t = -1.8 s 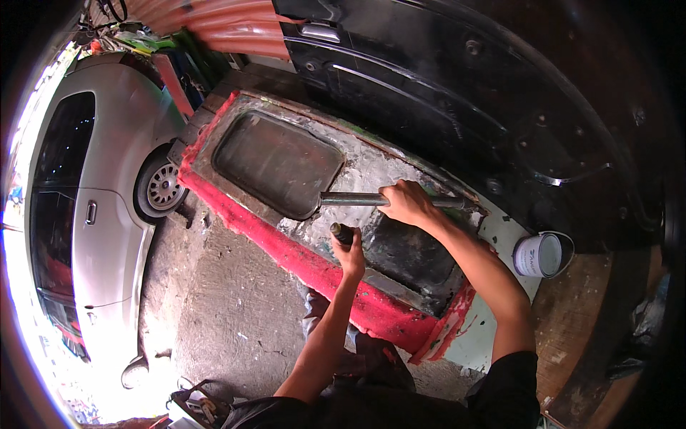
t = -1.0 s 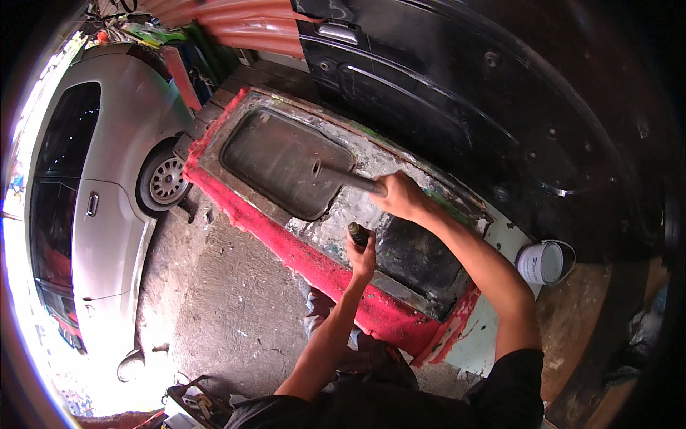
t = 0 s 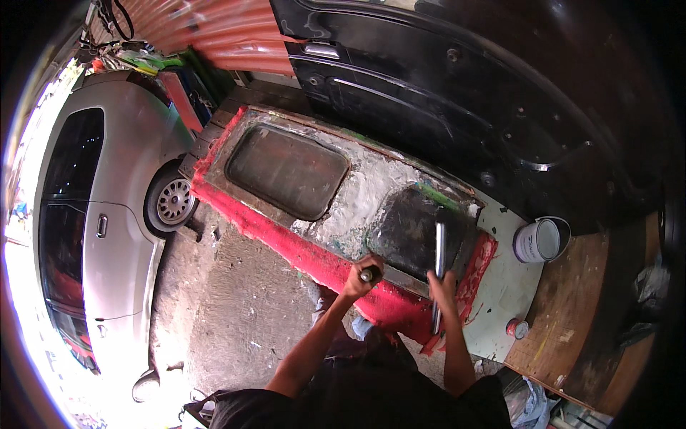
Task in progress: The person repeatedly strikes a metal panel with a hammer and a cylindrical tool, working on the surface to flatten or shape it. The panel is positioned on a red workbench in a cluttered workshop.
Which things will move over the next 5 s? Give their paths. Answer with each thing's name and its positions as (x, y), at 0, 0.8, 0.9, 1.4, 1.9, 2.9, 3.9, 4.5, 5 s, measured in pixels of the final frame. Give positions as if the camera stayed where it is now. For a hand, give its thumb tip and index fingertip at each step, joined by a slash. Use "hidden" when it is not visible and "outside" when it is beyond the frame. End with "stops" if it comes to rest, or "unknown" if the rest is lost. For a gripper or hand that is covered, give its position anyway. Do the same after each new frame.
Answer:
silver metal pipe: (439, 273) (397, 337) (396, 336) (395, 324) (393, 311) (410, 328) (409, 316) (399, 315) (385, 304)
dark-handled chisel: (370, 275) (380, 294) (378, 293) (389, 282) (386, 272) (376, 289) (380, 273) (376, 269) (379, 267)
left hand: (381, 275)/(380, 271) (383, 295)/(389, 291) (381, 292)/(386, 290) (397, 289)/(397, 283) (396, 279)/(394, 272) (383, 290)/(384, 287) (384, 277)/(385, 274) stops
right hand: (429, 271)/(431, 284) (390, 338)/(400, 328) (388, 337)/(397, 329) (386, 329)/(399, 322) (386, 314)/(399, 310) (401, 326)/(405, 329) (400, 317)/(407, 319) (391, 317)/(399, 318) (378, 315)/(389, 311)

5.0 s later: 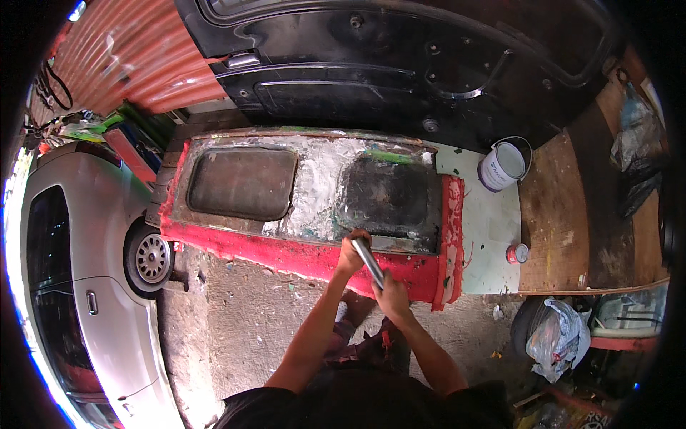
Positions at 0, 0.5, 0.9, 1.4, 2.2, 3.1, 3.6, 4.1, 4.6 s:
silver metal pipe: (377, 275) (398, 296) (406, 290) (425, 261) (416, 274) (416, 263) (417, 254) (406, 246) (410, 234)
dark-handled chisel: (359, 242) (371, 255) (365, 249) (374, 260) (376, 261) (384, 254) (380, 247) stops
left hand: (369, 248)/(366, 243) (379, 256)/(375, 252) (371, 250)/(370, 245) (377, 259)/(376, 255) (377, 259)/(378, 250) (395, 248)/(386, 249) (391, 242)/(383, 243) (386, 241)/(377, 240) (386, 239)/(376, 238)
right hand: (375, 287)/(385, 280) (385, 297)/(393, 290) (399, 295)/(406, 295) (418, 266)/(423, 265) (412, 282)/(418, 277) (424, 270)/(428, 265) (425, 260)/(427, 255) (418, 252)/(418, 244) (417, 243)/(416, 235)

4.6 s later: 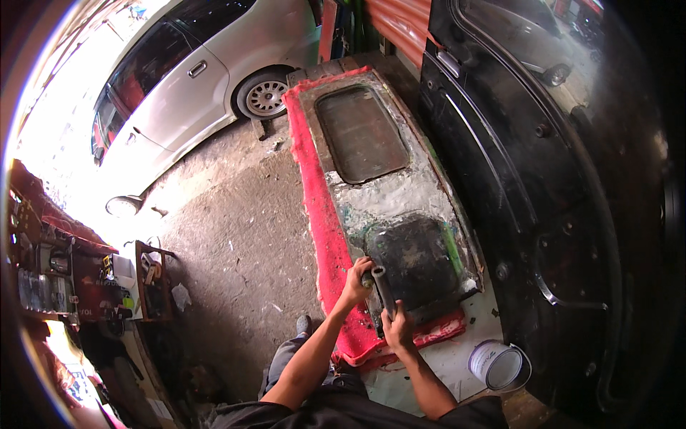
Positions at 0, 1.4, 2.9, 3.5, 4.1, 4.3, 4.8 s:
silver metal pipe: (388, 300) (372, 328) (313, 306) (322, 306) (326, 300) (316, 305) (316, 307)
dark-handled chisel: (367, 278) (349, 280) (343, 280) (350, 279) (354, 270) (347, 275) (347, 277)
left hand: (375, 281)/(372, 272) (353, 284)/(356, 280) (348, 287)/(349, 284) (353, 286)/(356, 282) (354, 279)/(357, 274) (349, 281)/(352, 278) (345, 287)/(351, 280)
right hand: (382, 311)/(390, 307) (363, 333)/(373, 332) (302, 308)/(315, 309) (315, 303)/(323, 309) (320, 299)/(327, 304) (312, 301)/(322, 305) (310, 308)/(317, 310)

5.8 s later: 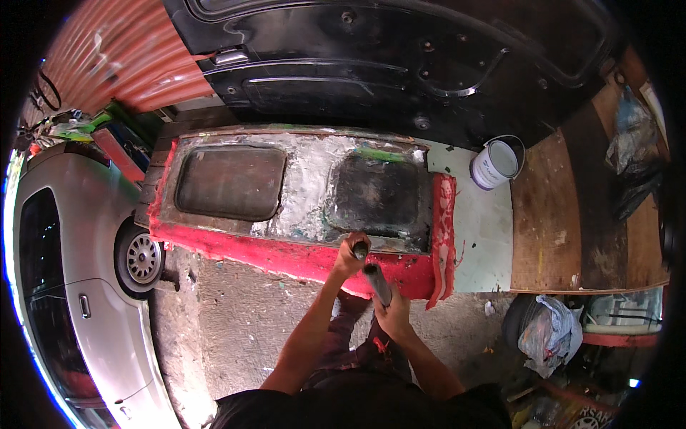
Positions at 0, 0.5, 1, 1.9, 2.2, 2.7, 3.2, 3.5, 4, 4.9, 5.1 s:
silver metal pipe: (382, 290) (390, 291) (390, 299) (392, 279) (398, 297) (395, 297) (384, 283) (402, 280) (400, 294) (410, 308) (410, 307)
dark-handled chisel: (359, 249) (362, 270) (364, 266) (359, 245) (365, 276) (367, 261) (369, 246) (372, 251) (377, 263) (367, 269) (364, 274)
left hand: (367, 254)/(366, 249) (367, 267)/(367, 262) (369, 268)/(370, 261) (364, 251)/(364, 245) (369, 277)/(370, 268) (373, 263)/(374, 258) (374, 252)/(374, 245) (376, 252)/(377, 246) (384, 265)/(382, 255) (376, 265)/(373, 260) (371, 270)/(371, 264)
right hand: (374, 295)/(384, 287) (382, 300)/(389, 292) (385, 309)/(391, 302) (386, 290)/(396, 277) (390, 309)/(399, 298) (386, 310)/(394, 299) (382, 294)/(391, 283) (392, 290)/(401, 284) (392, 299)/(400, 292) (400, 318)/(408, 307) (401, 316)/(409, 305)

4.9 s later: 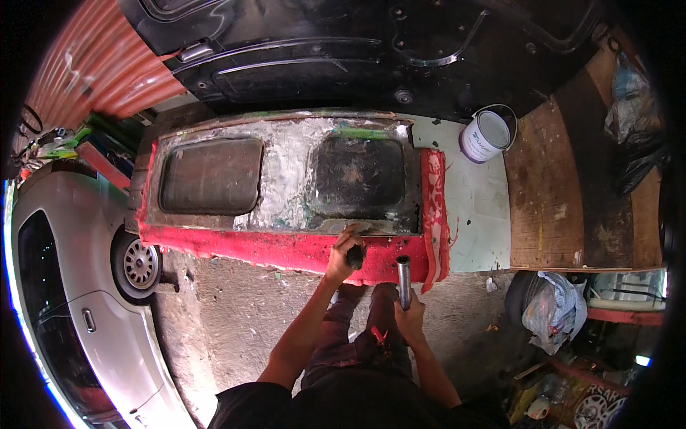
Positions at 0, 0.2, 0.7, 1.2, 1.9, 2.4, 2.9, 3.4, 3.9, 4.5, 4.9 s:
silver metal pipe: (404, 293) (405, 292) (399, 288) (387, 297) (396, 292) (388, 279) (385, 281) (390, 288) (385, 279) (409, 280) (402, 287)
dark-handled chisel: (355, 255) (353, 260) (354, 252) (355, 240) (359, 257) (355, 247) (356, 255) (354, 248) (354, 237) (358, 256) (357, 247)
right hand: (394, 303)/(402, 292) (395, 302)/(403, 289) (389, 300)/(395, 287) (373, 290)/(381, 280) (391, 301)/(395, 293) (379, 292)/(386, 283) (375, 292)/(382, 280) (379, 302)/(387, 289) (376, 289)/(383, 279) (398, 290)/(405, 280) (392, 297)/(397, 289)

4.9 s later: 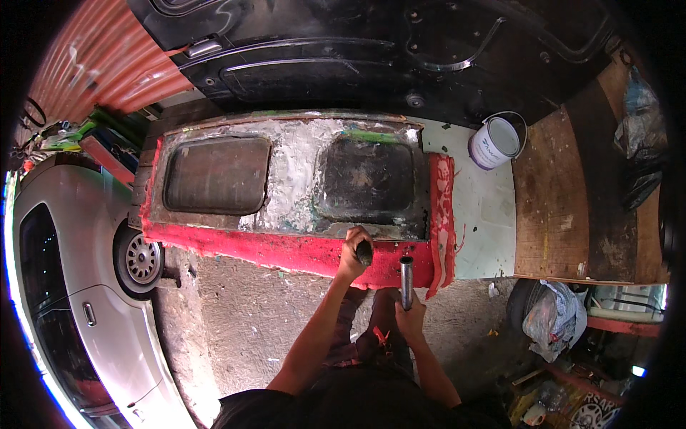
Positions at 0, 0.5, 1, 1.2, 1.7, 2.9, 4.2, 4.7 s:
silver metal pipe: (407, 292) (402, 292) (405, 286) (407, 294) (412, 295) (394, 271) (414, 290) (420, 289)
dark-handled chisel: (363, 251) (363, 238) (364, 257) (364, 260) (387, 261) (386, 239) (381, 249) (387, 261)
left hand: (371, 251)/(369, 247) (373, 238)/(368, 233) (370, 254)/(368, 251) (372, 258)/(369, 254) (394, 263)/(394, 257) (395, 241)/(390, 237) (391, 250)/(388, 247) (394, 259)/(392, 253)
right hand: (396, 302)/(402, 294) (384, 291)/(392, 282) (396, 297)/(402, 285) (401, 304)/(405, 292) (400, 305)/(409, 292) (395, 283)/(401, 276) (406, 299)/(413, 290) (411, 295)/(417, 286)

